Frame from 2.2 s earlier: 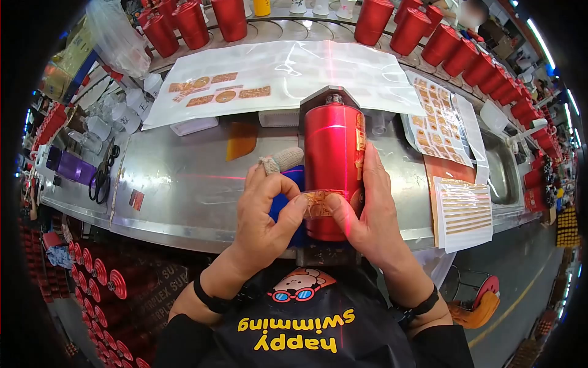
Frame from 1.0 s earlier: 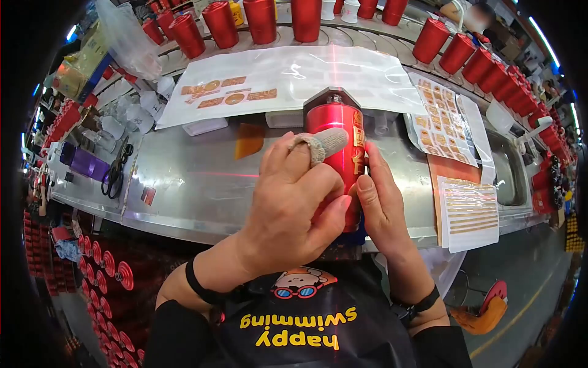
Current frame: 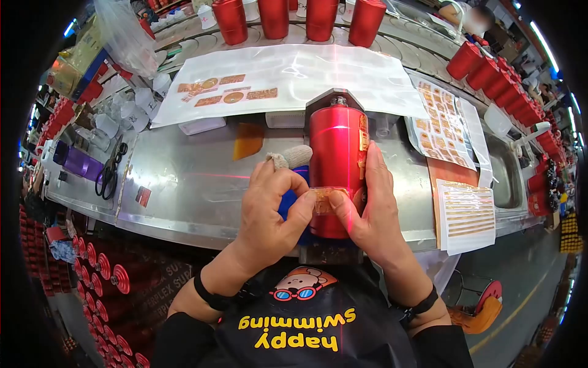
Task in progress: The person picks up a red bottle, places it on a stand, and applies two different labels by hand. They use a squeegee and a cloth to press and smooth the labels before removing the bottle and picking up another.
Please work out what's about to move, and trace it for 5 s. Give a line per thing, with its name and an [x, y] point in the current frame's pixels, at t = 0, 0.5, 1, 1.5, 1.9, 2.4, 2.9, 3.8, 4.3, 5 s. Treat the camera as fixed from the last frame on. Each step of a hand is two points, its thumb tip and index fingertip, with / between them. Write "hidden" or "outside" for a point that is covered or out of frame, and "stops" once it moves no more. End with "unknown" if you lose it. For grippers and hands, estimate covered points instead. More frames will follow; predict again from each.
gold patterned label strip: [331, 199] [332, 199] [331, 200] [332, 200] [330, 199] [332, 199] [340, 201] [345, 200] [341, 201] [339, 199]
dark green squeegee: hidden hidden hidden hidden hidden hidden [386, 197] [378, 200] [387, 177] [380, 179]
left hand: [307, 195]/[300, 194] [301, 197]/[294, 196] [303, 194]/[294, 194] [309, 193]/[303, 194] [305, 197]/[298, 188] [324, 236]/[300, 182] [328, 235]/[303, 176] [316, 228]/[334, 197] [336, 243]/[303, 163] [338, 238]/[308, 169]
right hand: [332, 199]/[374, 145] [335, 204]/[373, 146] [342, 198]/[373, 145] [342, 195]/[371, 144] [343, 195]/[370, 144] [358, 186]/[376, 147] [388, 189]/[395, 173] [380, 188]/[378, 180] [383, 188]/[391, 150] [332, 197]/[372, 145]

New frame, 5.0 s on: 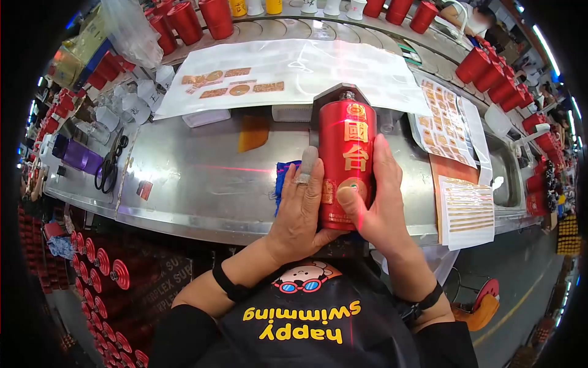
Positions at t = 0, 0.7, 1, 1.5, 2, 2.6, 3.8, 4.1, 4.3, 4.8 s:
gold patterned label strip: [347, 191] [351, 193] [351, 194] [349, 193] [353, 194] [346, 193] [353, 193] [350, 193] [354, 193] [375, 199]
dark green squeegee: [387, 173] [380, 175] [392, 179] [394, 185] [395, 194] [392, 204] [407, 195] [394, 190] [402, 189] [412, 183]
left hand: [346, 231]/[318, 161] [344, 226]/[328, 167] [339, 224]/[348, 180] [340, 225]/[342, 174] [348, 229]/[332, 165] [344, 230]/[318, 160] [345, 227]/[334, 160] [338, 227]/[321, 162] [336, 224]/[324, 163] [341, 227]/[325, 159]
right hand: [341, 190]/[380, 139] [370, 186]/[382, 148] [386, 185]/[395, 151] [391, 187]/[398, 154] [404, 183]/[403, 168] [399, 194]/[395, 180] [408, 192]/[406, 170] [376, 198]/[377, 187] [385, 200]/[384, 197] [408, 205]/[408, 206]

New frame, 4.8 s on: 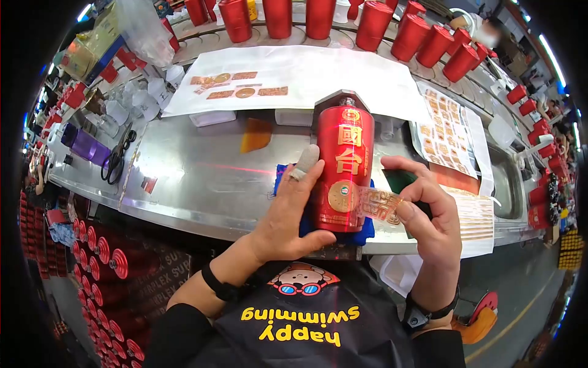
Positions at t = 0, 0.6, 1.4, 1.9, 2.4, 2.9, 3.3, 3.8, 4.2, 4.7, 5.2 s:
gold patterned label strip: [366, 201] [370, 200] [371, 200] [383, 204] [354, 197] [354, 197] [355, 199] [371, 196] [358, 198] [361, 198] [352, 196]
dark green squeegee: [402, 186] [411, 198] [406, 199] [418, 196] [391, 181] [392, 184] [390, 185] [387, 191] [396, 200] [399, 202] [387, 224]
left hand: [333, 228]/[320, 161] [340, 188]/[317, 144] [350, 186]/[327, 138] [362, 195]/[370, 187] [329, 178]/[331, 151] [341, 189]/[321, 143] [345, 186]/[321, 139] [349, 231]/[366, 211] [337, 225]/[336, 174] [344, 232]/[346, 184] [341, 236]/[330, 181]
right hand: [398, 208]/[398, 209] [408, 204]/[409, 210] [403, 204]/[401, 205] [399, 207]/[400, 189] [367, 198]/[374, 198] [370, 196]/[374, 199] [369, 197]/[372, 197] [372, 200]/[375, 202] [376, 203]/[378, 206] [387, 196]/[390, 186] [391, 218]/[388, 201]

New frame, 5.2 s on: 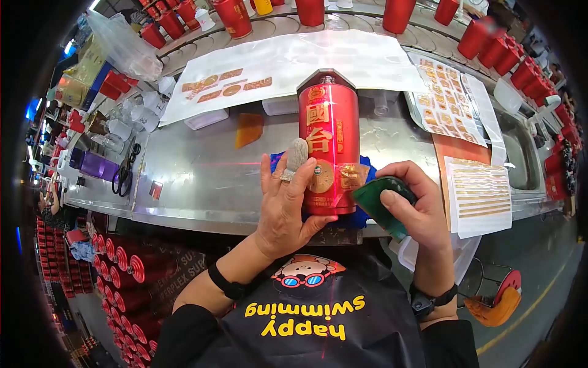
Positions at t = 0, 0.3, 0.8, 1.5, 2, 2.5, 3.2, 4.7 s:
gold patterned label strip: [339, 176] [338, 176] [349, 176] [336, 175] [353, 177] [331, 176] stops
dark green squeegee: [380, 201] [373, 205] [382, 204] [386, 178] [385, 166] [390, 166] [388, 173] [381, 179]
left hand: [334, 219]/[311, 163] [335, 220]/[315, 169] [340, 228]/[338, 202] [328, 217]/[303, 161] [335, 174]/[348, 159] [309, 175]/[306, 136] [330, 177]/[298, 120] [332, 170]/[293, 117]
right hand: [384, 195]/[379, 177] [376, 195]/[370, 178] [385, 196]/[380, 179] [364, 180]/[365, 166] [365, 184]/[369, 172] [356, 183]/[364, 179] [363, 178]/[369, 179] [349, 185]/[354, 182]

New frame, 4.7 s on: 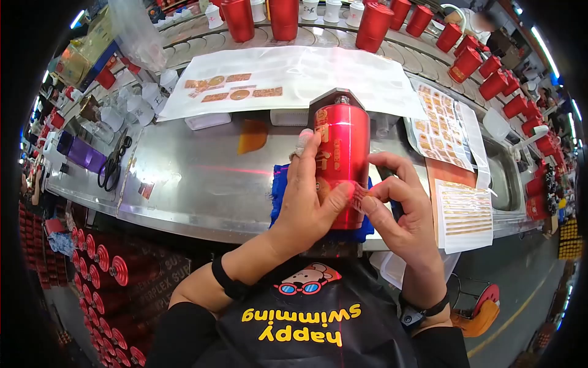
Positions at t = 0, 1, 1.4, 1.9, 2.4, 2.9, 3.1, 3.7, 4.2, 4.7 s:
red bottle with gold lettering: [341, 164] [344, 162] [343, 162] [341, 164] [342, 164] [341, 165] [340, 164] [334, 185] [387, 199] [419, 186]
gold patterned label strip: [352, 194] [354, 192] [348, 193] [338, 193] [331, 212] [342, 202] [338, 204] [331, 217] [399, 220] [470, 184]
dark green squeegee: [391, 199] [389, 194] [390, 197] [394, 189] [397, 182] [385, 199] stops
left hand: [347, 187]/[313, 133] [351, 191]/[319, 129] [345, 197]/[315, 132] [339, 237]/[312, 155] [331, 233]/[324, 169] [332, 223]/[317, 157] [333, 227]/[312, 157] [323, 248]/[305, 167] [356, 273]/[357, 167] [391, 244]/[398, 157]
right hand: [365, 203]/[369, 201] [370, 194]/[372, 197] [368, 194]/[372, 197] [353, 217]/[360, 208] [395, 189]/[393, 166] [424, 127]/[422, 116] [397, 97]/[400, 87] [356, 107]/[351, 97] [434, 143]/[423, 139] [465, 172]/[460, 164]

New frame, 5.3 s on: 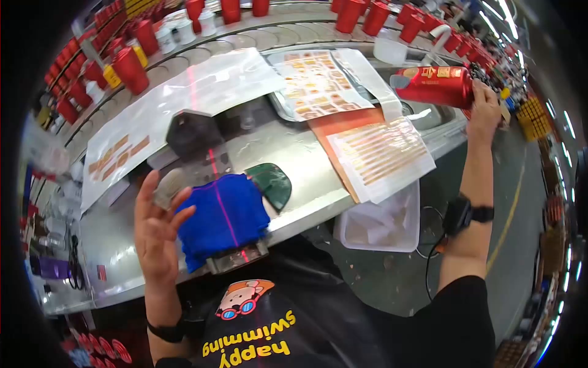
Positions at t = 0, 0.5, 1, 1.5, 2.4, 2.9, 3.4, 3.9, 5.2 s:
red bottle with gold lettering: [434, 86] [425, 104] [436, 81] [232, 143] [195, 178] [192, 178] [191, 184] [193, 179] [196, 177]
gold patterned label strip: [404, 78] [410, 82] [415, 86] [232, 200] [213, 208] [210, 210] [206, 212] [211, 209] [211, 201]
dark green squeegee: [272, 184] [272, 184] [272, 184] [272, 184] [272, 184] [272, 179] [287, 173] [278, 196] [254, 176]
left hand: [147, 222]/[154, 172] [160, 236]/[157, 199] [170, 228]/[164, 194] [165, 165]/[175, 130] [168, 150]/[193, 145] [190, 219]/[163, 173] [222, 240]/[180, 189] [217, 234]/[209, 221] [229, 242]/[177, 190]
right hand: [475, 81]/[471, 81] [436, 90]/[439, 94] [460, 62]/[462, 67] [242, 44]/[231, 53] [239, 149]/[243, 135] [279, 183]/[260, 154] [285, 175]/[274, 140] [265, 199]/[265, 167] [234, 190]/[241, 188]

